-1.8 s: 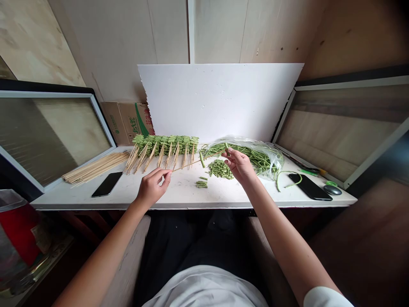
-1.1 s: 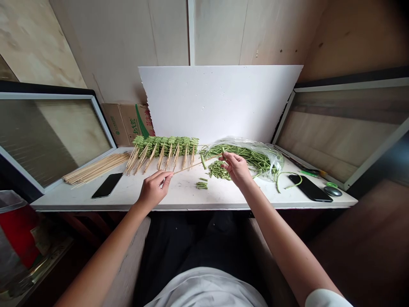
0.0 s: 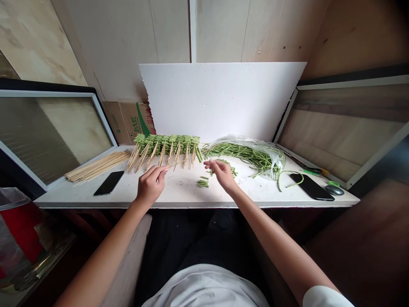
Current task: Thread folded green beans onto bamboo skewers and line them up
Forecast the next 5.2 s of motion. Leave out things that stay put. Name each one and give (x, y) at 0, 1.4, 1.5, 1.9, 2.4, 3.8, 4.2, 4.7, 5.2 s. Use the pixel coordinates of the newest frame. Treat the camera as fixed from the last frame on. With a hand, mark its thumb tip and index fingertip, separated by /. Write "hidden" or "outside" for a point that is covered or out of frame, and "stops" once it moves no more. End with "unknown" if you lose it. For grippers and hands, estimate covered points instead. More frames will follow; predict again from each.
green bean piece: (200, 154) (203, 158) (203, 158) (205, 158) (205, 158) (203, 160) (202, 161) (200, 161) (198, 163)
green bean piece: hidden (226, 151) (227, 149) (228, 148) (228, 148) (225, 151) (222, 152) (221, 154) (217, 156)
right hand: (208, 162)/(203, 167) (227, 150)/(225, 150) (227, 151)/(226, 148) (228, 150)/(229, 146) (227, 151)/(229, 146) (225, 151)/(224, 153) (222, 152)/(222, 154) (220, 153)/(220, 155) (216, 157)/(217, 159)

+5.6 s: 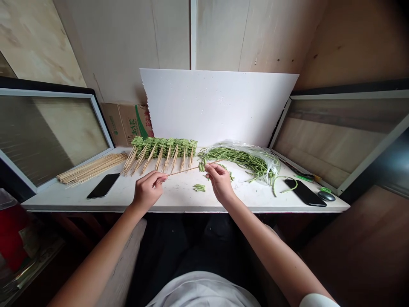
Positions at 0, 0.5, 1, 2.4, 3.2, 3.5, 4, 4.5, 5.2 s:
bamboo skewer with green beans: (191, 169) (189, 171) (180, 164) (182, 165) (185, 168) stops
green bean piece: (202, 166) (200, 170) (191, 160) (191, 162) (195, 165) stops
green bean piece: (205, 165) (202, 169) (193, 159) (194, 161) (198, 164) (198, 164) (197, 165) stops
left hand: (162, 176)/(167, 178) (156, 178)/(165, 178) (154, 172)/(159, 172) (156, 172)/(160, 173) (159, 175)/(164, 177) (159, 175)/(164, 178) (153, 177)/(161, 177) (150, 178)/(161, 177) (147, 178)/(160, 177)
right hand: (205, 166)/(206, 169) (203, 167)/(205, 174) (199, 182)/(198, 182) (213, 164)/(212, 163) (219, 159)/(215, 160) (218, 159)/(214, 160) (217, 160)/(213, 162) (215, 161)/(213, 163) (210, 165)/(210, 168)

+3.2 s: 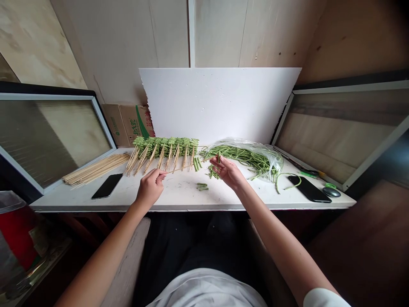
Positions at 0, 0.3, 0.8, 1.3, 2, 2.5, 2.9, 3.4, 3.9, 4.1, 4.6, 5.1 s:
green bean piece: (219, 158) (219, 158) (217, 158) (215, 160) (212, 163) (201, 165) (195, 162) (196, 162) (199, 164) stops
left hand: (161, 174)/(166, 176) (161, 174)/(166, 177) (155, 176)/(163, 176) (152, 178)/(163, 176) (149, 178)/(162, 176) (150, 177)/(161, 175) stops
right hand: (220, 157)/(216, 158) (220, 157)/(216, 158) (218, 158)/(215, 160) (217, 159)/(214, 161) (211, 163)/(211, 166) (203, 170)/(201, 173) (204, 183)/(203, 184) (214, 163)/(213, 163) (215, 159)/(214, 160) stops

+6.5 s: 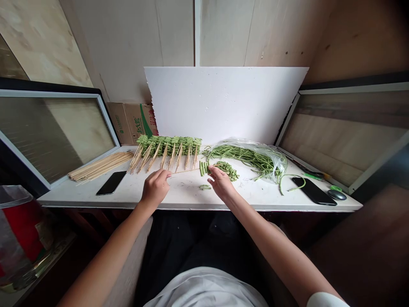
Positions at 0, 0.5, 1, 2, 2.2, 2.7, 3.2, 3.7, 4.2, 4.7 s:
bamboo skewer with green beans: (193, 171) (191, 170) (184, 164) (186, 166) (186, 166) stops
green bean piece: (203, 168) (201, 168) (193, 162) (196, 163) (196, 164) stops
green bean piece: (205, 168) (203, 168) (195, 161) (198, 162) (198, 163) (199, 165) stops
green bean piece: (206, 167) (205, 168) (197, 161) (200, 162) (200, 163) stops
green bean piece: (208, 165) (207, 167) (199, 160) (202, 161) (202, 162) (203, 164) stops
right hand: (210, 166)/(210, 168) (204, 170)/(206, 175) (205, 180)/(205, 181) (215, 165)/(214, 163) (218, 163)/(217, 162) stops

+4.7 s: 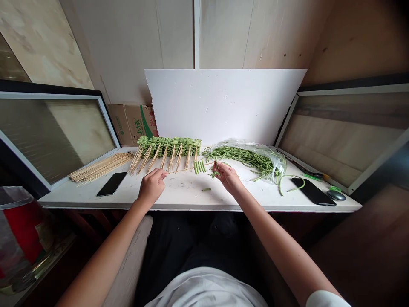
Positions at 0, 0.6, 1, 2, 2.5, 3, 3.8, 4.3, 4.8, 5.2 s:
green bean piece: (216, 164) (216, 164) (211, 167) (202, 163) (206, 167) stops
green bean piece: (206, 189) (206, 189) (206, 189) (210, 174) (218, 165) stops
right hand: (217, 163)/(215, 164) (217, 163)/(216, 166) (212, 165)/(212, 168) (208, 175)/(209, 176) (218, 164)/(215, 164) (217, 164)/(214, 165) (219, 163)/(216, 163) stops

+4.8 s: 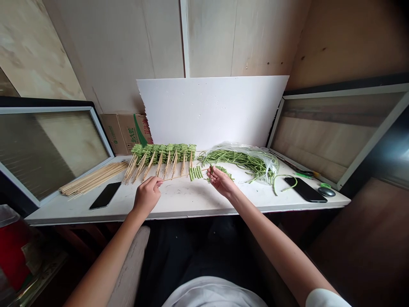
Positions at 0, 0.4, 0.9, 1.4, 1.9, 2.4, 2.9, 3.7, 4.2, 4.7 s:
bamboo skewer with green beans: (183, 176) (184, 176) (184, 176) (184, 176) (184, 176) (185, 177) (187, 178) (182, 177) (175, 176) (173, 178)
green bean piece: (193, 173) (194, 173) (194, 173) (194, 173) (194, 173) (195, 174) (197, 175) (192, 175) (183, 173) (181, 174)
green bean piece: (195, 173) (195, 173) (196, 173) (196, 172) (196, 173) (196, 173) (199, 175) (194, 174) (185, 172) (183, 173)
green bean piece: (197, 172) (197, 172) (198, 172) (197, 172) (198, 172) (198, 173) (201, 175) (196, 174) (187, 172) (185, 173)
green bean piece: (199, 172) (199, 172) (200, 172) (199, 171) (200, 172) (200, 172) (203, 174) (198, 174) (189, 172) (186, 172)
green bean piece: (201, 171) (201, 171) (201, 172) (201, 171) (202, 171) (202, 172) (205, 174) (199, 174) (190, 172) (188, 172)
green bean piece: (211, 169) (211, 169) (211, 169) (210, 169) (210, 170) (210, 171) (206, 173) (202, 173) (192, 171) (190, 171)
left hand: (155, 184)/(162, 184) (155, 185)/(163, 184) (154, 186)/(163, 185) (154, 186)/(163, 184) (153, 187)/(163, 185) (154, 188)/(165, 186) (156, 189)/(166, 186) (153, 186)/(161, 185) (150, 183)/(154, 184) (152, 186)/(154, 186)
right hand: (213, 167)/(210, 169) (213, 166)/(210, 169) (213, 166)/(210, 169) (212, 166)/(210, 168) (212, 167)/(211, 169) (211, 168)/(210, 170) (208, 170)/(208, 173) (201, 176)/(201, 177) (219, 166)/(217, 167) (241, 162)/(238, 160)

